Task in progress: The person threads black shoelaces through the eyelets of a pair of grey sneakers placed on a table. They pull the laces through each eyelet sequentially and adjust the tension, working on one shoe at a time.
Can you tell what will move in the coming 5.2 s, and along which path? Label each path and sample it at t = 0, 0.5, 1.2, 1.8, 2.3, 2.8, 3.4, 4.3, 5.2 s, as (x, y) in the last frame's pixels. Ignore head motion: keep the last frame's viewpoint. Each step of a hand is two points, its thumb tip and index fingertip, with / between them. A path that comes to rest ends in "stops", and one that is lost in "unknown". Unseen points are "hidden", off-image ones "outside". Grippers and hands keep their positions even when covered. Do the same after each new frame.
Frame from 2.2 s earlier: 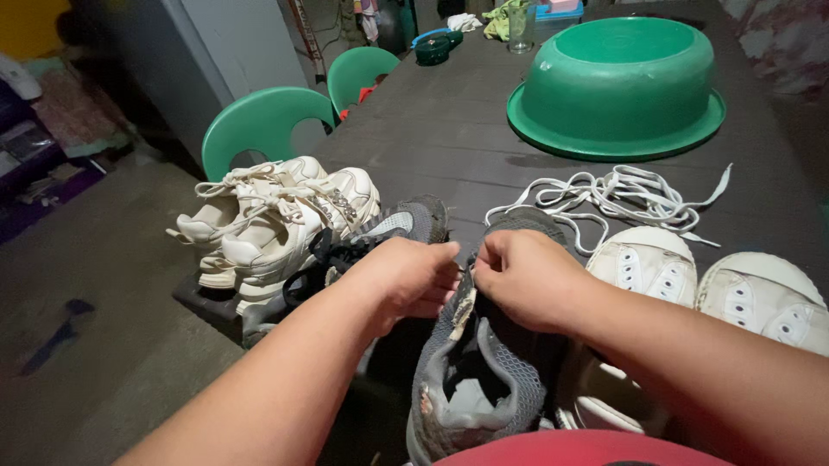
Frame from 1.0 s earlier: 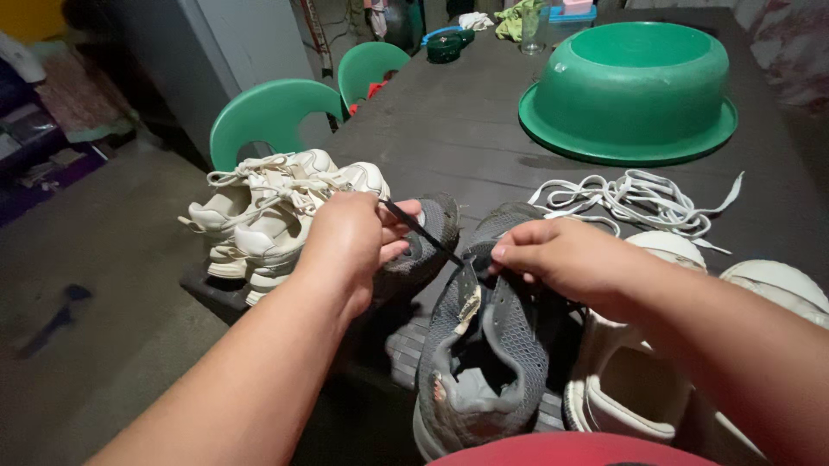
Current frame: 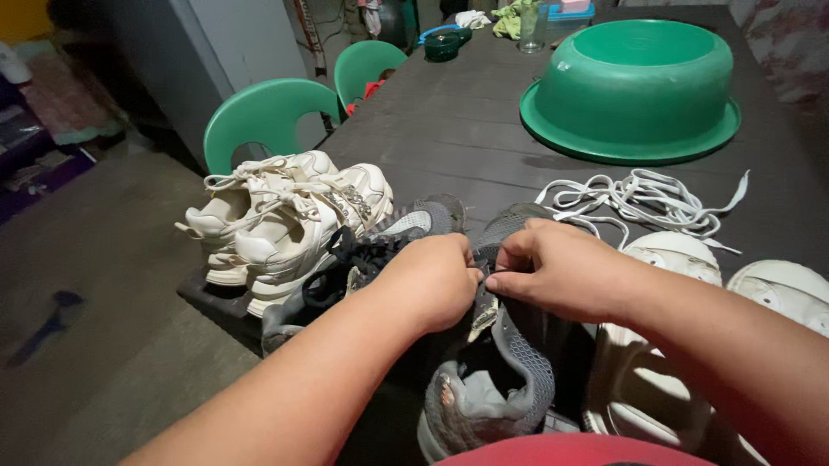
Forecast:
black shoelace: (482, 268) (431, 253) (476, 260) (491, 257) (469, 253) (497, 269) (500, 264) (483, 266) (458, 303)
left hand: (480, 273)/(465, 266) (325, 233)/(325, 223) (447, 252)/(436, 249) (469, 262)/(463, 245) (430, 236)/(423, 236) (464, 290)/(473, 266) (477, 265)/(471, 259) (472, 266)/(464, 277) (380, 342)/(350, 346)
right hand: (489, 284)/(505, 273) (503, 282)/(516, 273) (540, 281)/(548, 202) (525, 276)/(524, 233) (547, 287)/(536, 251) (538, 294)/(515, 272) (539, 287)/(514, 266) (501, 286)/(505, 265) (514, 288)/(535, 286)

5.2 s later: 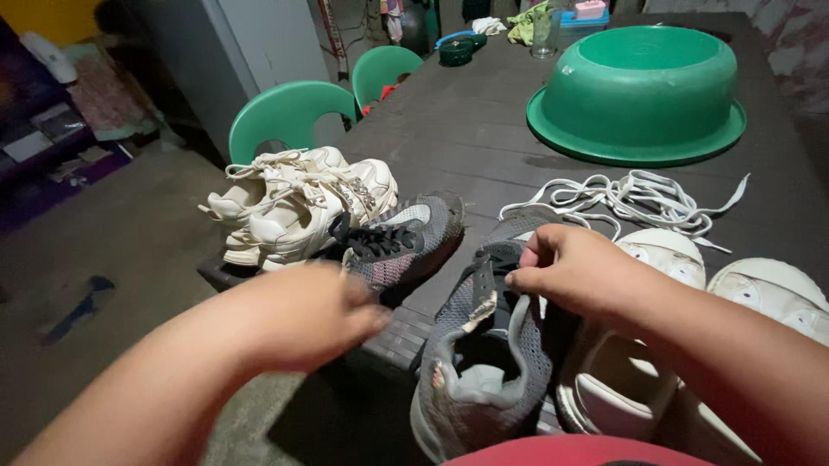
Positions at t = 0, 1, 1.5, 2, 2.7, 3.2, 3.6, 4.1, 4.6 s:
grey mesh sneaker: (487, 337) (496, 325) (495, 330) (442, 331) (457, 320) (382, 311) (382, 311) (382, 311) (465, 331)
black shoelace: (453, 291) (499, 266) (442, 236) (391, 270) (408, 275) (397, 232) (382, 215) (356, 286) (511, 267)
left hand: (377, 323)/(351, 327) (465, 284)/(456, 283) (409, 170)/(399, 190) (404, 190)/(403, 220) (302, 163)/(311, 179) (336, 226)/(348, 246) (262, 149)/(273, 167) (322, 131)/(322, 142) (476, 259)/(489, 252)
right hand: (508, 281)/(529, 280) (521, 288)/(539, 294) (526, 289)/(540, 294) (436, 205)/(418, 221) (471, 229)/(472, 228) (426, 206)/(452, 244) (436, 222)/(459, 251) (428, 260)/(435, 252) (509, 292)/(540, 270)

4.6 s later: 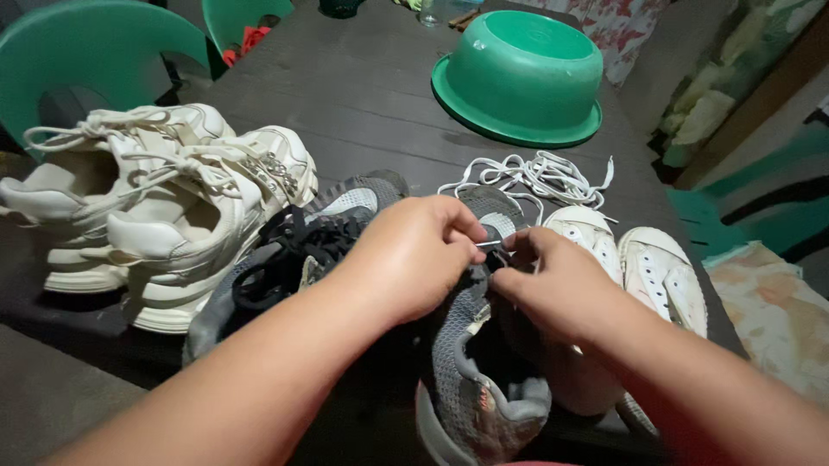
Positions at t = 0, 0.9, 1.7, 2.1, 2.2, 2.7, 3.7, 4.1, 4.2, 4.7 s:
grey mesh sneaker: (482, 330) (489, 326) (492, 323) (493, 314) (490, 315) (486, 321) (488, 322) (491, 322) (490, 322) (484, 319)
black shoelace: (492, 251) (506, 262) (522, 237) (527, 260) (525, 257) (530, 235) (539, 242) (481, 240) (488, 242) (541, 236)
left hand: (470, 248)/(476, 238) (488, 257)/(479, 256) (483, 271)/(474, 248) (478, 263)/(472, 244) (476, 263)/(472, 244) (476, 267)/(462, 251) (472, 261)/(450, 235) (484, 266)/(453, 225) (483, 268)/(450, 221) (474, 267)/(440, 219)
right hand: (489, 276)/(504, 248) (522, 265)/(510, 263) (604, 217)/(585, 225) (656, 192)/(651, 182) (602, 187)/(588, 173) (598, 200)/(592, 209) (590, 223)/(602, 229) (535, 246)/(525, 222) (513, 261)/(503, 239) (612, 222)/(618, 226)

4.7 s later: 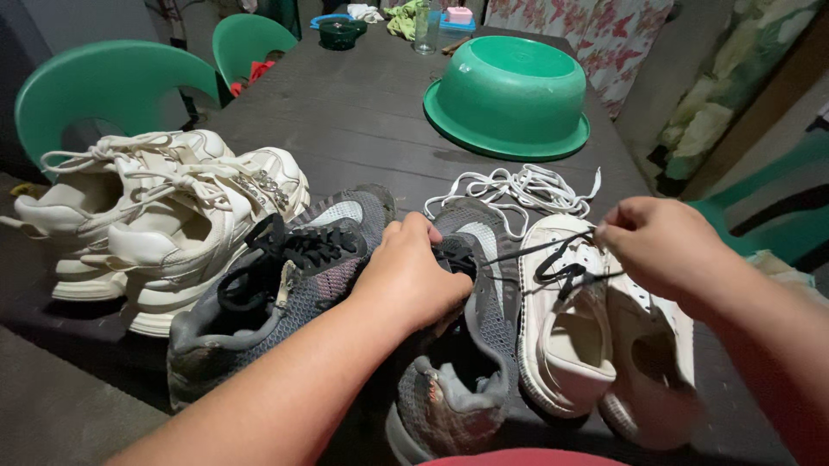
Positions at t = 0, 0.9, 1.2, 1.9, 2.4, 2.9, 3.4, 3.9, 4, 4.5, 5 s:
black shoelace: (528, 252) (484, 264) (512, 252) (641, 239) (615, 226) (531, 167) (666, 317) (533, 310) (523, 311) (437, 263) (436, 263)
left hand: (458, 283)/(427, 237) (435, 256)/(421, 255) (507, 273)/(502, 250) (601, 249)/(564, 210) (597, 207)/(582, 236) (465, 157)/(465, 180) (519, 243)/(513, 235) (479, 308)/(425, 248) (470, 295)/(421, 249) (414, 266)/(422, 287) (423, 266)/(430, 284)
right hand: (595, 238)/(603, 242) (497, 264)/(520, 274) (538, 227)/(532, 248) (728, 125)/(698, 144) (639, 218)/(642, 236) (735, 164)/(739, 202) (818, 162)/(811, 171) (503, 244)/(492, 231) (480, 256)/(472, 249) (444, 263)/(450, 275) (442, 268)/(455, 274)

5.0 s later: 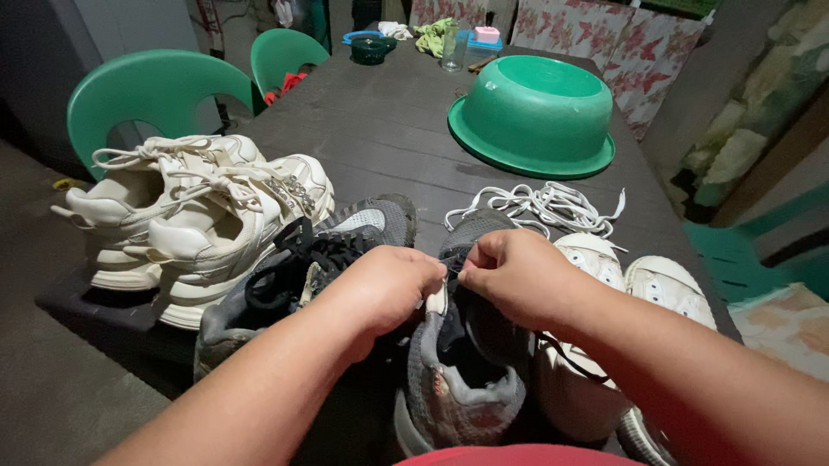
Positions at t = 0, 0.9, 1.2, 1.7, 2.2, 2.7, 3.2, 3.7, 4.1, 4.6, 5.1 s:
black shoelace: (453, 272) (419, 246) (401, 247) (460, 261) (416, 259) (474, 267) (456, 266) (455, 261) (416, 255) (443, 177) (353, 293)
left hand: (441, 274)/(446, 292) (318, 131)/(322, 139) (303, 148)/(280, 136) (451, 267)/(435, 263) (284, 205)/(289, 169) (463, 271)/(442, 269) (439, 265)/(416, 273) (429, 264)/(425, 270) (402, 130)/(403, 164) (289, 95)/(281, 139) (157, 13)/(179, 70)
right hand: (459, 277)/(471, 284) (474, 288)/(482, 282) (479, 285)/(484, 272) (474, 298)/(500, 284) (476, 300)/(505, 240) (502, 300)/(520, 249) (494, 303)/(513, 261) (514, 300)/(512, 258) (485, 245)/(484, 219) (534, 195)/(540, 213) (485, 252)/(491, 259)

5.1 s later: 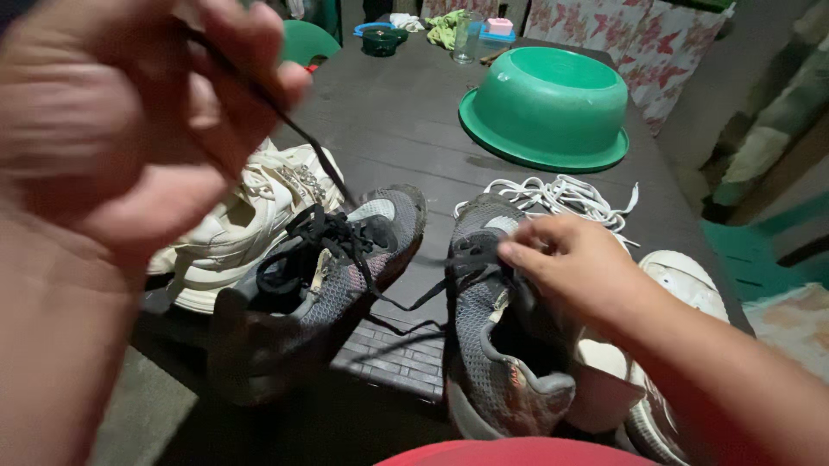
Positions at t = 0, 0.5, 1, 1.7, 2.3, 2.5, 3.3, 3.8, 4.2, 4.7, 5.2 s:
grey mesh sneaker: (505, 317) (505, 317) (511, 323) (520, 333) (521, 328) (518, 325) (515, 323) (506, 330) stops
black shoelace: (382, 285) (465, 271) (490, 246) (531, 272) (530, 274) (532, 265) (555, 277) (584, 249) (513, 258) (578, 253) (515, 264)
left hand: outside/(215, 57) (480, 211)/(490, 231) (496, 245)/(481, 258) (521, 269)/(509, 274) (518, 275)/(507, 278) (528, 275)/(509, 278) (523, 291)/(501, 271) (518, 298)/(496, 264) (514, 297)/(495, 266) (516, 300)/(490, 253) (515, 298)/(496, 235)
right hand: (506, 246)/(511, 254) (503, 200)/(473, 230) (529, 226)/(516, 217) (545, 278)/(536, 276) (545, 272)/(530, 275) (550, 258)/(534, 265) (615, 224)/(601, 216) (658, 214)/(654, 226) (544, 261)/(535, 254) (660, 237)/(653, 234) (547, 263)/(550, 282)

